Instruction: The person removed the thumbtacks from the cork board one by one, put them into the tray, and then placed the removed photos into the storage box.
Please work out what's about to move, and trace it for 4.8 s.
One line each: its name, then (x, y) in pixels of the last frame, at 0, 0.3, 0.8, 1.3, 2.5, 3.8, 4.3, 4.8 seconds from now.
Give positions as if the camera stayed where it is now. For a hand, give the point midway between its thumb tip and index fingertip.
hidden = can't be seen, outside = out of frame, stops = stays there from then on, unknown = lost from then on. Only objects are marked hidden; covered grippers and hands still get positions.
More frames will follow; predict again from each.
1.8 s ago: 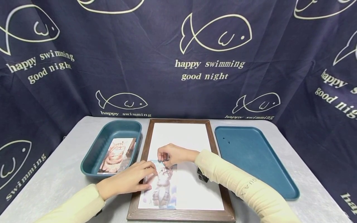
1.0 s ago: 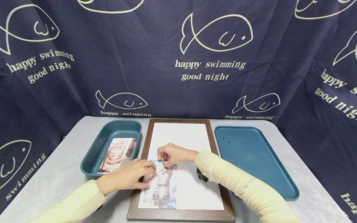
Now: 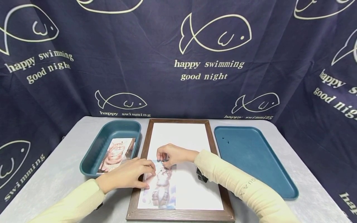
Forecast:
small dark thumbtack: (160, 161) (160, 161) (159, 160) (159, 160) (178, 151) (210, 137) (219, 138) (222, 139)
right hand: (165, 163) (165, 163) (165, 162) (165, 160) (184, 152) (215, 138) (224, 138) (227, 139)

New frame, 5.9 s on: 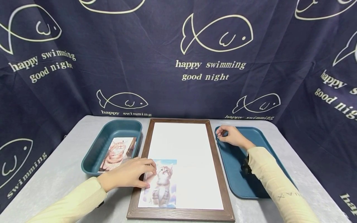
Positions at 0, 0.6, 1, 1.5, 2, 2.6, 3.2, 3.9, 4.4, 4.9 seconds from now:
left hand: (155, 182) (155, 182) (155, 182) (155, 182) (155, 182) (155, 182) (155, 182) (155, 176) (152, 162) (142, 151)
right hand: (221, 137) (206, 140) (198, 145) (189, 152) (183, 158) (178, 161) (175, 162) stops

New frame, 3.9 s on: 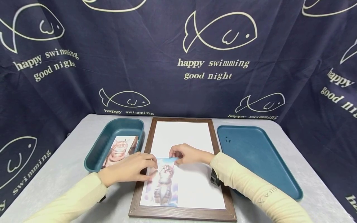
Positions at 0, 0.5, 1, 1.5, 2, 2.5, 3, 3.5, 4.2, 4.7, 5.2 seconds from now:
grey kitten photo with blue sky: (161, 181) (161, 181) (162, 180) (161, 180) (162, 179) (164, 176) (164, 172) (162, 162) (152, 150) (139, 147) (127, 146)
left hand: (157, 175) (154, 161) (144, 150) (130, 141) (116, 134) (105, 132) (103, 135) stops
right hand: (176, 162) (175, 161) (176, 160) (176, 159) (176, 158) (176, 155) (176, 150) (175, 143) (166, 131) (154, 129) (144, 127)

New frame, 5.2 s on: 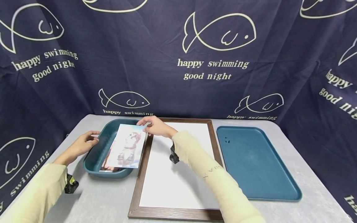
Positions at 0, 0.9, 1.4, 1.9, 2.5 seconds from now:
grey kitten photo with blue sky: (127, 146) (119, 149) (120, 151) (120, 154) (120, 154)
right hand: (143, 128) (133, 130) (132, 131) stops

